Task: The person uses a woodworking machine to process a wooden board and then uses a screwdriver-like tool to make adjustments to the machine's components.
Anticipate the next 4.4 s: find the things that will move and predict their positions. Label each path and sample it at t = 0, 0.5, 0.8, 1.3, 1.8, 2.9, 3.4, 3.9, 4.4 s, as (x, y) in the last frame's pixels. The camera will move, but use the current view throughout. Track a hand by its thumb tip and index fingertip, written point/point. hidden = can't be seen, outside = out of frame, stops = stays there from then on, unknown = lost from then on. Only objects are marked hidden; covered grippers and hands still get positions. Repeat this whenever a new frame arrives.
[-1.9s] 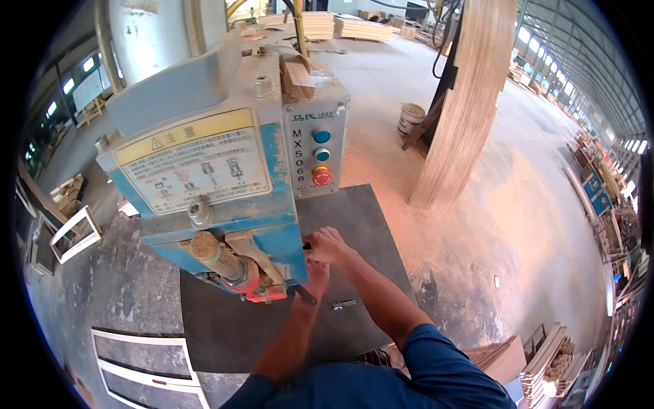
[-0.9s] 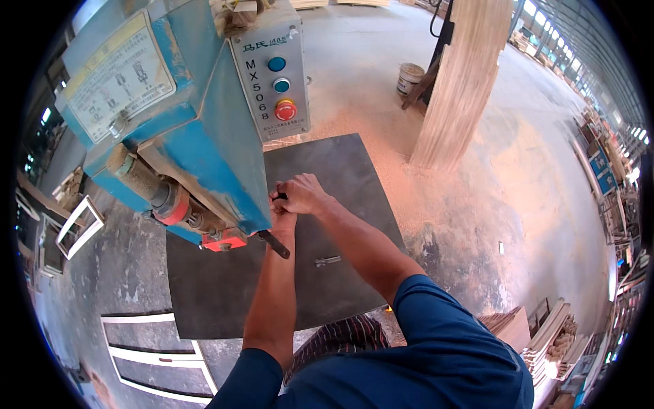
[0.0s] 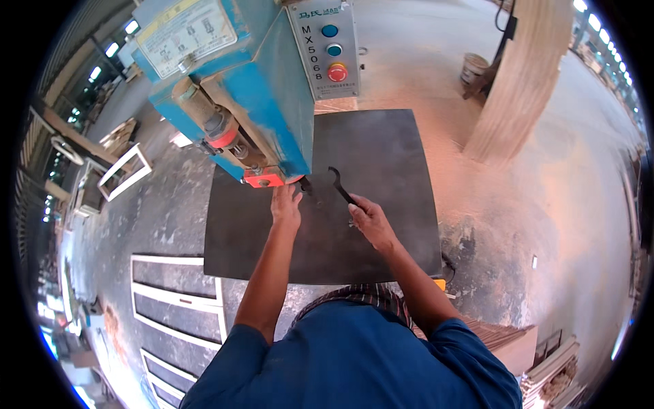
black hook spanner wrench: (343, 191) (316, 173) (313, 166) (314, 163) (313, 182) (311, 161) (308, 195) (311, 177) (361, 182)
left hand: (285, 184)/(286, 179) (285, 164)/(287, 158) (285, 166)/(288, 159) (279, 172)/(283, 168) (279, 168)/(281, 168) (284, 168)/(287, 165) (283, 173)/(287, 169) (280, 171)/(284, 168) (279, 167)/(284, 164)
right hand: (351, 209)/(346, 203) (325, 179)/(316, 172) (322, 169)/(310, 167) (326, 163)/(313, 163) (320, 192)/(305, 174) (317, 160)/(307, 165) (313, 206)/(306, 193) (320, 180)/(308, 177) (365, 188)/(364, 187)

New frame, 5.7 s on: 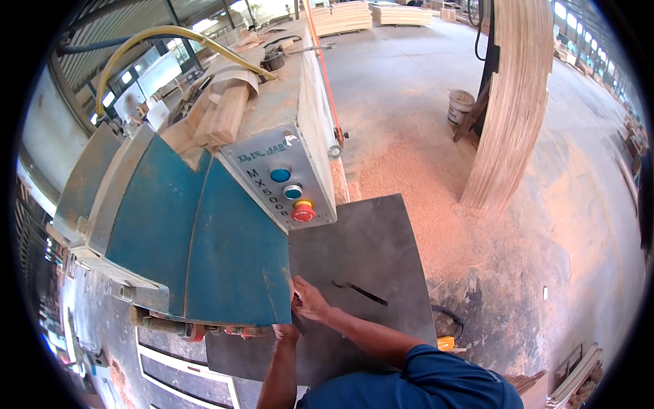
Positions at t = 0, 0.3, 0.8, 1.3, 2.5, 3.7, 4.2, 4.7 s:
dark straight router bit: hidden hidden hidden hidden (336, 128) outside outside outside
left hand: (280, 299)/(287, 291) (279, 299)/(286, 290) (283, 301)/(290, 293) (287, 294)/(291, 285) (280, 320)/(270, 311) (281, 302)/(273, 293) (343, 387)/(341, 378) outside
right hand: (290, 300)/(284, 287) (291, 298)/(283, 285) (287, 303)/(281, 285) (295, 297)/(294, 288) (345, 152)/(342, 130) outside outside outside

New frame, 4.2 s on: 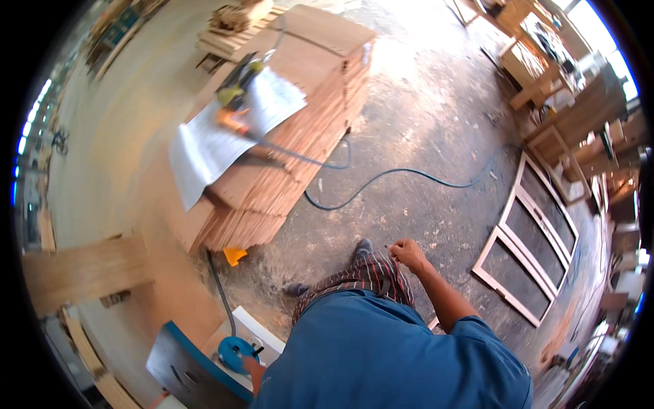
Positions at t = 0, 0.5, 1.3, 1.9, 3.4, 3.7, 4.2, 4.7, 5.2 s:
dark straight router bit: (391, 247) (457, 227) (491, 147) (501, 136) (530, 28) (532, 30) (547, 54) (548, 54) (532, 22)
left hand: (246, 348)/(247, 349) (338, 179)/(340, 181) (426, 92)/(422, 93) (454, 35)/(451, 38) outside outside/(463, 0) outside outside outside
right hand: (388, 248)/(390, 254) (457, 227)/(455, 231) (491, 149)/(490, 151) (503, 135)/(502, 135) (532, 29)/(532, 30) (534, 31)/(534, 32) (548, 53)/(549, 55) (549, 54)/(550, 55) (535, 23)/(534, 24)

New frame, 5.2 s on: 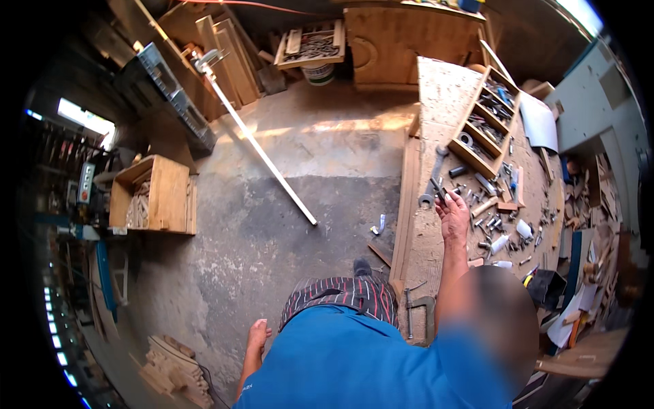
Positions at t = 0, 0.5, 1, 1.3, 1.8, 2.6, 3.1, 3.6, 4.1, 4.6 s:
dark straight router bit: (438, 189) (324, 193) (363, 136) (376, 84) (375, 31) outside hidden hidden hidden hidden
left hand: (265, 322)/(268, 321) (280, 318)/(285, 320) (258, 231)/(262, 234) (291, 219)/(296, 225) (279, 151)/(283, 155) (312, 129)/(316, 136) (328, 126)/(332, 133) (338, 129)/(341, 136) (368, 178)/(372, 179) (388, 183)/(389, 181)
right hand: (448, 198)/(447, 193) (334, 189)/(334, 187) (371, 131)/(371, 130) (382, 81)/(381, 82) (381, 28)/(382, 29) outside outside outside (306, 34)/(305, 36) (274, 87)/(274, 89)

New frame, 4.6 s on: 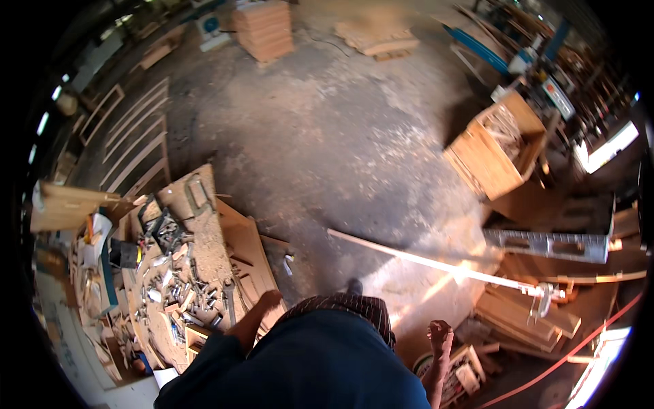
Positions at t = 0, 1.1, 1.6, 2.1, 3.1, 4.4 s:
left hand: (281, 296)/(282, 298) (237, 216)/(239, 214) (241, 187)/(244, 190) (232, 140)/(232, 142) (195, 77)/(194, 77) (180, 53)/(180, 53)
right hand: (433, 324)/(433, 322) (362, 202)/(365, 202) (304, 108)/(305, 111) (308, 90)/(310, 90) (242, 55)/(242, 57) (213, 32)/(214, 34)

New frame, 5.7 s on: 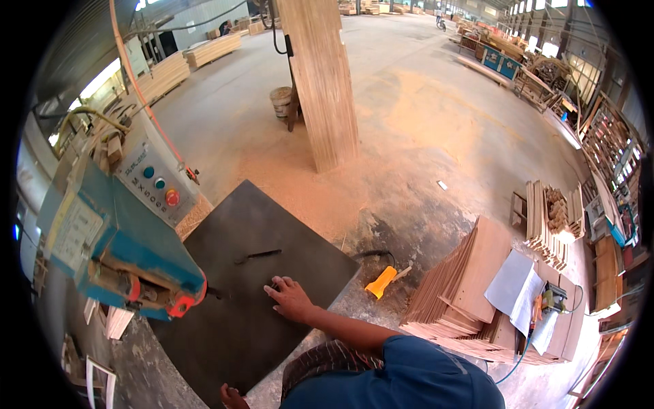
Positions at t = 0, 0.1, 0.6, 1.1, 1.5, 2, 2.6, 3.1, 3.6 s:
silver router bit with cutter head: (276, 285) (274, 284) (267, 280) (233, 282) hidden hidden hidden hidden hidden
left hand: (231, 389)/(226, 384) (226, 376)/(222, 371) (206, 330)/(205, 324) (208, 310)/(204, 305) (211, 313)/(200, 306) (218, 317)/(212, 311) (219, 317)/(216, 314) (225, 327)/(215, 323) (227, 327)/(216, 322)
right hand: (277, 305)/(268, 288) (275, 303)/(267, 287) (266, 284)/(270, 281) (233, 273)/(230, 275) (207, 285)/(201, 292) (210, 293)/(206, 294) (217, 290)/(213, 293) (213, 280)/(211, 285) (221, 275)/(219, 277)

